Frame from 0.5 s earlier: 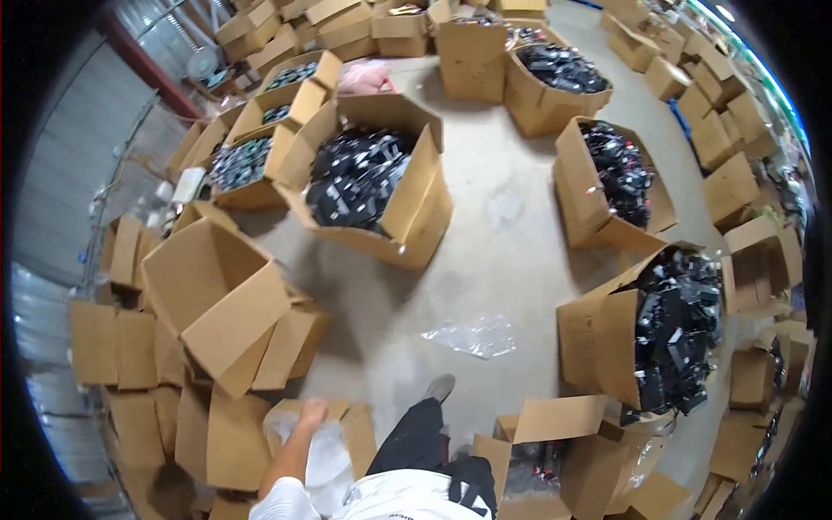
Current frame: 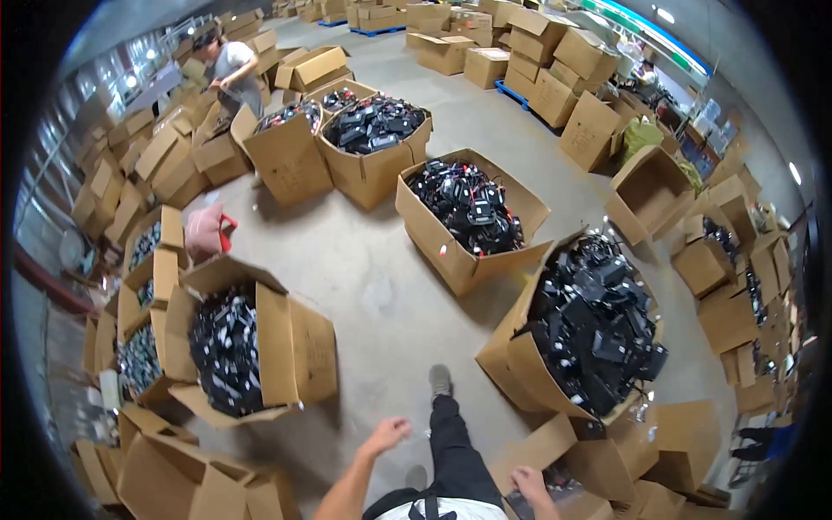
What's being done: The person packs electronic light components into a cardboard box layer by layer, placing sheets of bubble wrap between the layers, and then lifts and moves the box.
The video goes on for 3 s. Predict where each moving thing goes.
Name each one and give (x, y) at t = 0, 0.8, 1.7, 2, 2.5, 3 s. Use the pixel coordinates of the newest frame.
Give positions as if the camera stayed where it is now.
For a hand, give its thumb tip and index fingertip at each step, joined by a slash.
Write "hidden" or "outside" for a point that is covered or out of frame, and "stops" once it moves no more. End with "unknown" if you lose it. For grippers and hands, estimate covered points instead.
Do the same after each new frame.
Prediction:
large cardboard box of black light components with colored wires: (468, 218) (466, 187) (440, 210) (410, 249) (386, 314) (408, 347)
left hand: (405, 425)/(405, 421) (407, 188)/(403, 178) (375, 226)/(367, 231) (355, 326)/(352, 336) (327, 368)/(323, 377) (314, 360)/(308, 361)
right hand: (512, 470)/(509, 473) (489, 287)/(495, 297) (501, 292)/(502, 296) (495, 279)/(498, 279) (484, 362)/(486, 361) (472, 385)/(476, 388)

